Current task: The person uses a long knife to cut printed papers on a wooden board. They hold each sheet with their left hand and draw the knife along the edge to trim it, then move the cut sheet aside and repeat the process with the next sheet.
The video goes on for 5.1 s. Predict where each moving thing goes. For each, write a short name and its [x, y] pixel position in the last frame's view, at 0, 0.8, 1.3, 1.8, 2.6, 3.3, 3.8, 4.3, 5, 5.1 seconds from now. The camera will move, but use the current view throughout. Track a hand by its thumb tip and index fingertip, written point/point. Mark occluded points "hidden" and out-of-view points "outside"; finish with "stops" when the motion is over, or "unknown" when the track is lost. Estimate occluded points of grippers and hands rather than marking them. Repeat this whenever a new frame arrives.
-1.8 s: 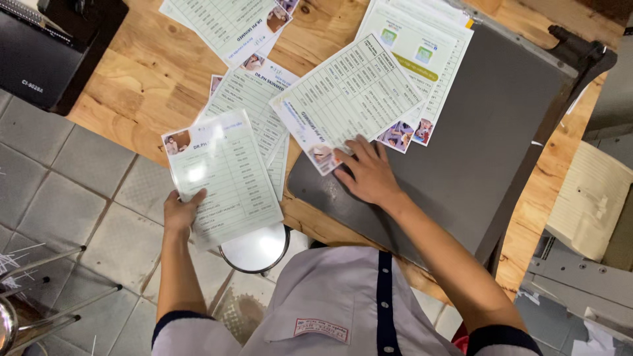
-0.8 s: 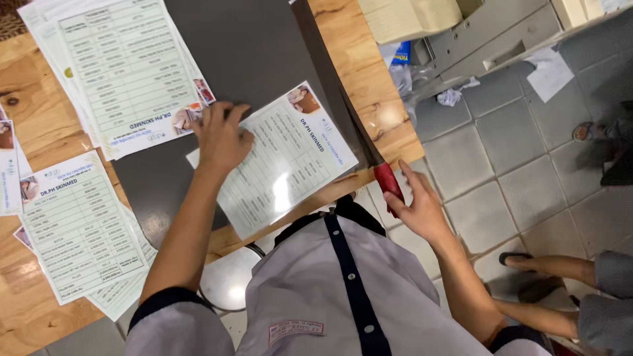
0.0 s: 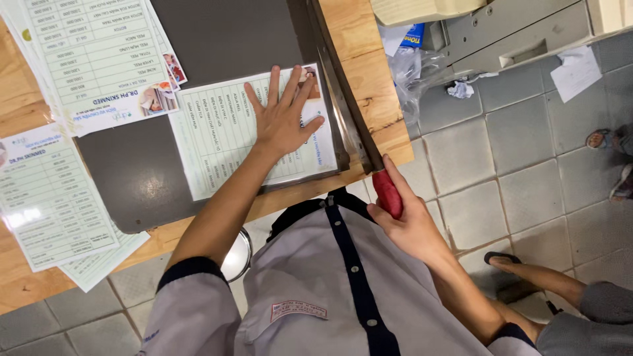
laminated price sheet with brown photo: [253, 133] [258, 121] [258, 121] [257, 121] [257, 119] [257, 119] [259, 115] stops
paper cutter blade with red handle: [346, 94] [340, 105] [340, 105] [340, 107] [339, 105] [339, 106] [339, 105] [338, 108] stops
left hand: [322, 122]/[309, 78] [323, 111]/[308, 68] [322, 111]/[308, 69] [322, 110]/[308, 69] [322, 110]/[308, 69] [321, 109]/[307, 66] [321, 136]/[308, 72] [317, 145]/[308, 73] stops

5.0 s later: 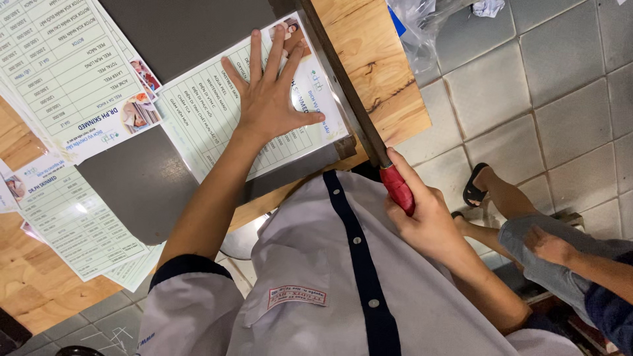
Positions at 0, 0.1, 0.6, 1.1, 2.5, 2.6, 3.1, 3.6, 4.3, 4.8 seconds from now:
laminated price sheet with brown photo: [251, 105] [252, 105] [250, 101] [250, 101] [251, 75] stops
paper cutter blade with red handle: [343, 81] [343, 81] [343, 82] [343, 82] [340, 65] [340, 67] stops
left hand: [321, 128]/[297, 46] [321, 128]/[297, 46] [321, 128]/[296, 44] [321, 129]/[297, 45] [276, 17]/outside [278, 14]/outside stops
right hand: [389, 206]/[391, 148] [390, 205]/[391, 147] [389, 205]/[390, 148] [386, 203]/[389, 146] [398, 220]/[412, 159] [398, 222]/[411, 161] [393, 221]/[403, 155] stops

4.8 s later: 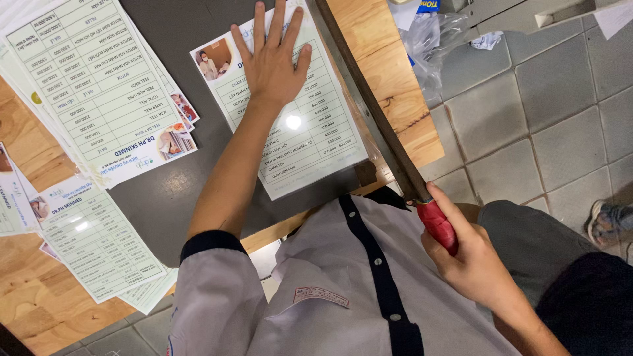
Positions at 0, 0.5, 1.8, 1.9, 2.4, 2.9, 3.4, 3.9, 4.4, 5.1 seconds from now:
laminated price sheet with brown photo: [281, 100] [268, 97] [274, 103] [270, 102] [261, 126] [260, 179] [267, 124] stops
paper cutter blade with red handle: [370, 103] [363, 109] [352, 108] [351, 110] [349, 109] [379, 133] [366, 109] [360, 97] stops
left hand: [306, 46]/[298, 12] [339, 147]/[315, 95] [345, 151]/[320, 94] [344, 152]/[318, 95] [334, 151]/[325, 116] [312, 152]/[293, 114] [317, 95]/[303, 53] stops
right hand: [423, 243]/[428, 181] [418, 243]/[419, 185] [391, 213]/[394, 171] [392, 213]/[397, 172] [390, 212]/[390, 169] [410, 244]/[422, 180] [412, 235]/[415, 172] [411, 230]/[413, 168] [407, 229]/[409, 169] [407, 228]/[408, 168]

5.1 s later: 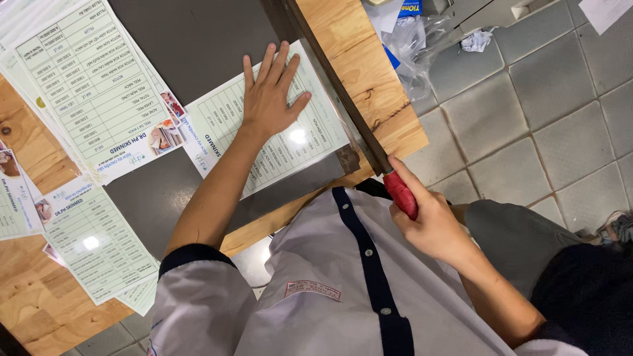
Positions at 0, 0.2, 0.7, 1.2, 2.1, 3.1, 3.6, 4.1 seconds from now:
laminated price sheet with brown photo: [264, 124] [264, 123] [263, 120] [262, 116] [260, 120] [259, 121] [267, 106] [267, 105]
left hand: [310, 93]/[296, 57] [310, 94]/[296, 57] [312, 97]/[294, 55] [316, 119]/[293, 54] [315, 120]/[291, 54] [288, 92]/[269, 48] [294, 75]/[276, 34] [293, 75]/[276, 34]
right hand: [395, 212]/[392, 155] [395, 212]/[392, 154] [394, 210]/[392, 153] [395, 207]/[391, 152] [372, 198]/[372, 154] [399, 228]/[403, 158] [400, 217]/[396, 154] [397, 217]/[395, 156]

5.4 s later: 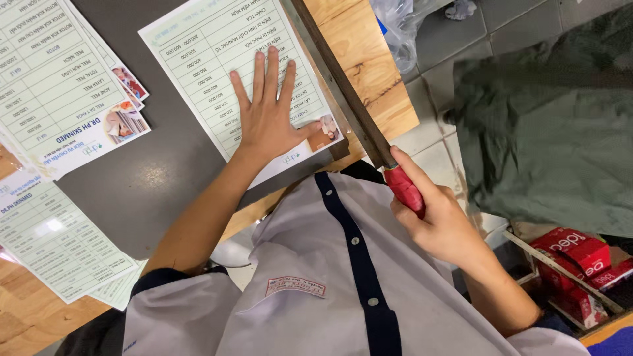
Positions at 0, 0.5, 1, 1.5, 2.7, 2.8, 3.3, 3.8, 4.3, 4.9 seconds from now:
laminated price sheet with brown photo: [242, 79] [247, 81] [247, 81] [248, 82] [249, 84] [247, 90] [251, 138] [201, 210] outside outside
paper cutter blade with red handle: [341, 84] [343, 85] [344, 86] [344, 87] [343, 86] [336, 85] [324, 82] [319, 64] [292, 28] [285, 22]
left hand: [321, 129]/[289, 64] [323, 129]/[289, 63] [324, 129]/[290, 64] [324, 128]/[290, 64] [325, 130]/[292, 66] [325, 131]/[293, 65] [322, 129]/[293, 64] [289, 201]/[306, 183] [124, 145]/[106, 107] [24, 143]/[15, 149]
right hand: [397, 210]/[395, 148] [400, 211]/[397, 149] [400, 210]/[397, 147] [398, 209]/[396, 147] [400, 206]/[399, 150] [384, 195]/[383, 146] [371, 185]/[369, 142] [380, 177]/[379, 131] [368, 182]/[375, 134] [377, 203]/[378, 156]

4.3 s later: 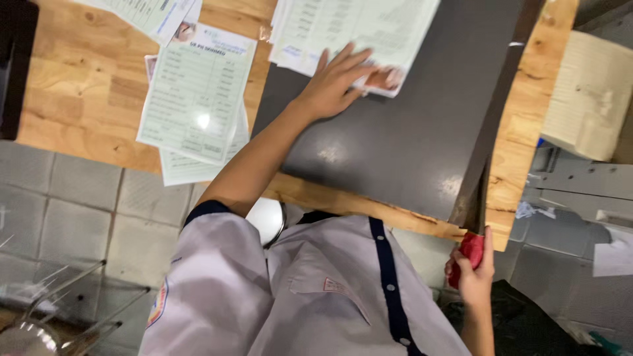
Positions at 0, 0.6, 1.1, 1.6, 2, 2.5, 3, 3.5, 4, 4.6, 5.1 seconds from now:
laminated price sheet with brown photo: [371, 25] [549, 87] stops
paper cutter blade with red handle: [497, 124] [511, 118] [521, 94] [487, 70] [504, 102] [486, 150] [518, 166] [529, 170] [522, 169] [522, 175] [529, 179]
laminated price sheet with dense table: [196, 94] [196, 94] hidden hidden hidden [378, 174] [403, 161] [406, 155] [406, 155] [413, 155] [408, 146]
left hand: [360, 95]/[384, 69] [283, 37]/[266, 34] unknown
right hand: [457, 257]/[488, 228] [460, 276]/[487, 244] [460, 257]/[484, 222] [421, 234]/[446, 200] [438, 259]/[467, 227] [449, 267]/[474, 237] [479, 281]/[507, 245] [498, 288]/[529, 246] [495, 288]/[522, 246] [496, 284]/[524, 244] [501, 283]/[530, 243]

